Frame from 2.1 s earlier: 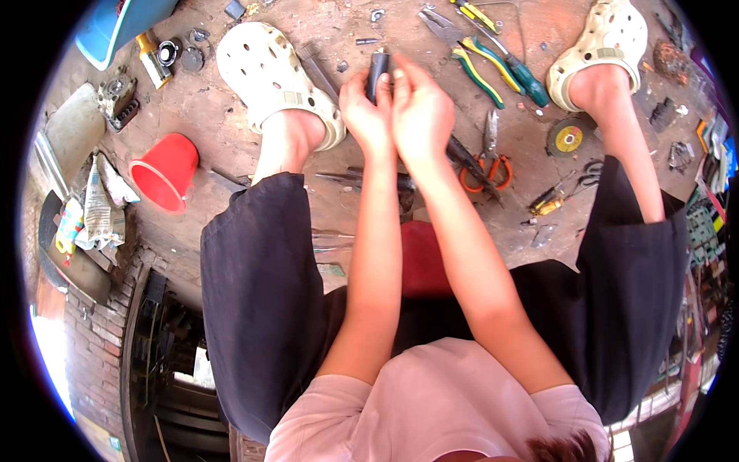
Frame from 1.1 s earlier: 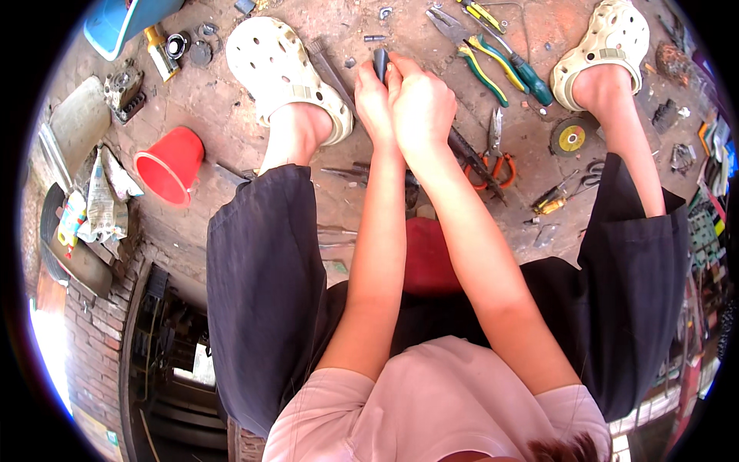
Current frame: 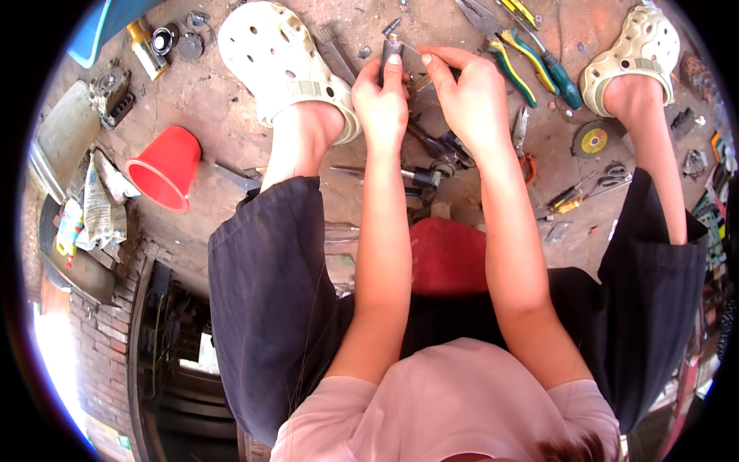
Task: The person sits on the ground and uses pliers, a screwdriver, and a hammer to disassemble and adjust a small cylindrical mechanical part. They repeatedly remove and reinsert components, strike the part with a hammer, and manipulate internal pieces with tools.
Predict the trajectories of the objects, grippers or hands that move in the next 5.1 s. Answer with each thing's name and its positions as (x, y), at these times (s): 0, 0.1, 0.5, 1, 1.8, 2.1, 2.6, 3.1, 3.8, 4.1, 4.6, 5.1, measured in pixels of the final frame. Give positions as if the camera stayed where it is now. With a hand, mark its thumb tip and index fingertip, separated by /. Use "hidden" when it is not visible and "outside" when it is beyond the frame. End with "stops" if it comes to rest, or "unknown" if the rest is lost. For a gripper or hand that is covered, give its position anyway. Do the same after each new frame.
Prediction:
dark cylindrical mechanical part: (391, 58) (391, 57) (390, 54) (382, 53) (383, 51) (386, 58) (388, 54) (388, 54) (456, 65) outside outside outside
small dark green screwdriver: hidden hidden hidden hidden hidden hidden hidden hidden (570, 68) outside outside outside
left hand: (396, 56)/(403, 72) (393, 55)/(402, 74) (392, 52)/(397, 67) (387, 54)/(391, 62) (394, 49)/(391, 61) (384, 50)/(398, 61) (394, 58)/(390, 67) (397, 54)/(390, 67) (476, 116)/(470, 40) outside outside outside
right hand: (430, 58)/(427, 51) (428, 57)/(425, 51) (406, 58)/(412, 52) (387, 62)/(402, 55) (420, 54)/(418, 51) (419, 54)/(417, 49) (417, 38)/(423, 31) (412, 44)/(419, 40) (596, 62)/(549, 33) unknown

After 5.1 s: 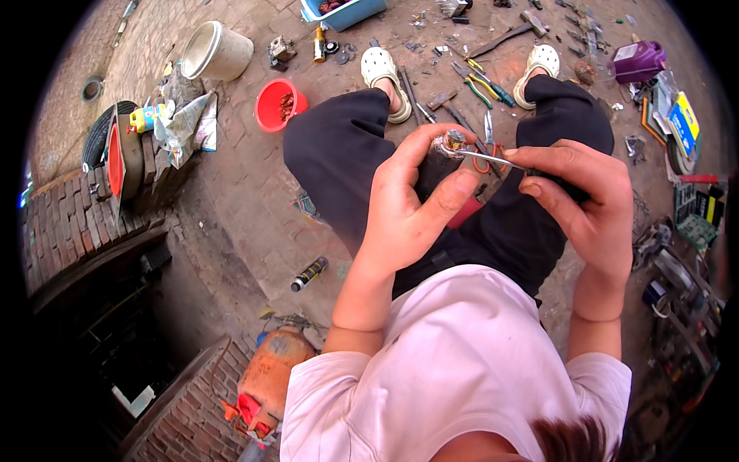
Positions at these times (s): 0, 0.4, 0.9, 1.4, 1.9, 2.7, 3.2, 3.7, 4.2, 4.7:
dark cylindrical mechanical part: (439, 164) (425, 164) (416, 155) (414, 139) (405, 139) (408, 151) (411, 161) (401, 149) (421, 136) (446, 164)
small dark green screwdriver: (531, 172) (477, 165) (456, 155) (454, 154) (459, 145) (466, 158) (462, 165) (443, 164) (456, 143) (545, 106)
left hand: (475, 173)/(465, 140) (473, 171)/(440, 149) (459, 154)/(429, 158) (458, 132)/(428, 142) (441, 148)/(407, 116) (447, 163)/(415, 127) (451, 164)/(419, 147) (439, 140)/(416, 144) (450, 143)/(417, 113) (461, 168)/(461, 153)
right hand: (526, 186)/(521, 156) (502, 186)/(489, 156) (476, 181)/(468, 150) (459, 163)/(462, 138) (474, 163)/(463, 133) (479, 173)/(465, 142) (466, 184)/(456, 155) (445, 175)/(442, 148) (457, 159)/(461, 131) (540, 124)/(540, 90)

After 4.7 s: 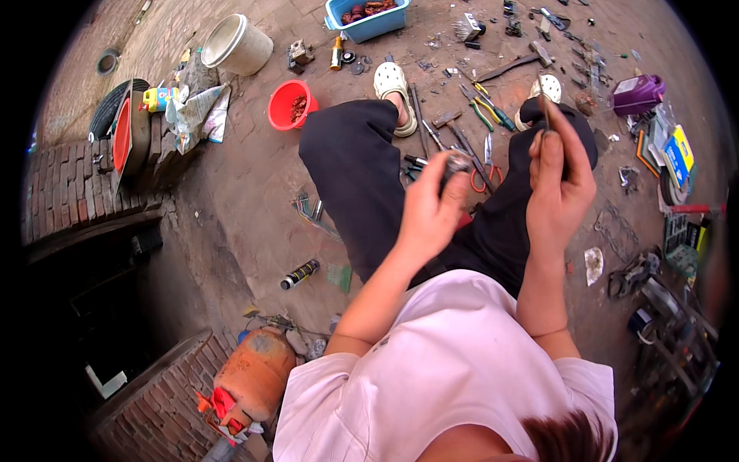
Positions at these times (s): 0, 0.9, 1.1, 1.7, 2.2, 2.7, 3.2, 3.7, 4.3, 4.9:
dark cylindrical mechanical part: (454, 167) (434, 160) (431, 161) (424, 163) (428, 156) (429, 153) (440, 174) (438, 177) (447, 186) (454, 194)
small dark green screwdriver: (546, 121) (500, 178) (497, 178) (470, 176) (482, 185) (506, 143) (502, 159) (553, 154) (530, 126) (529, 134)
thin copper wire: hidden hidden hidden hidden hidden hidden (464, 157) (498, 165) (487, 140) hidden
left hand: (467, 171)/(468, 159) (451, 168)/(444, 137) (450, 171)/(442, 138) (464, 168)/(425, 137) (467, 157)/(435, 138) (464, 158)/(443, 145) (464, 177)/(441, 150) (473, 199)/(445, 172) (443, 169)/(469, 184) (451, 187)/(469, 201)
right hand: (540, 136)/(543, 108) (502, 189)/(500, 166) (500, 191)/(495, 167) (471, 197)/(474, 169) (467, 182)/(477, 163) (513, 143)/(499, 134) (468, 164)/(472, 159) (524, 162)/(516, 157) (518, 126)/(504, 128) (507, 142)/(499, 148)

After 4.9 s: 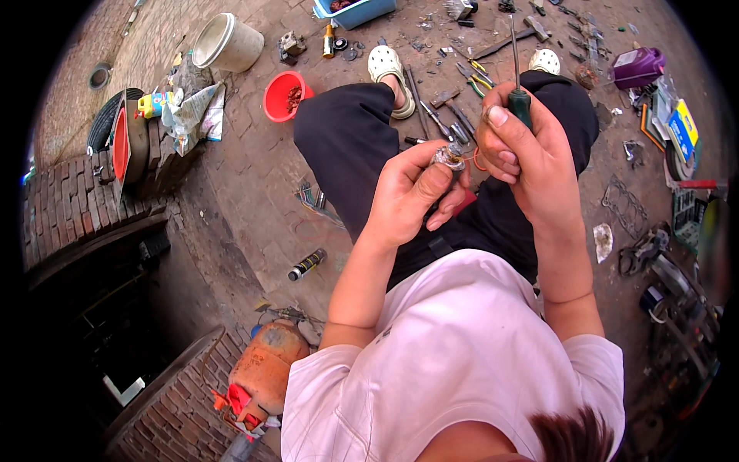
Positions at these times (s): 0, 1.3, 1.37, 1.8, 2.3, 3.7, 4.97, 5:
dark cylindrical mechanical part: (445, 171) (381, 39) (381, 40) (400, 30) (421, 53) (444, 65) (447, 76) (447, 77)
small dark green screwdriver: (518, 102) (465, 154) stops
green and yellow pliers: (472, 80) (472, 80) (470, 78) (484, 92) (450, 82) (474, 127) (462, 128) (462, 128)
left hand: (439, 163)/(463, 178) (398, 42)/(392, 37) (398, 42)/(392, 38) (407, 44)/(396, 34) (419, 57)/(418, 42) (441, 74)/(444, 60) (442, 82)/(443, 72) (442, 83)/(442, 73)
right hand: (496, 111)/(488, 119) (476, 107)/(486, 99) (477, 107)/(485, 98) (469, 103)/(476, 109) (473, 127)/(457, 112) (495, 175)/(496, 163) (478, 171)/(475, 171) (479, 172)/(477, 173)

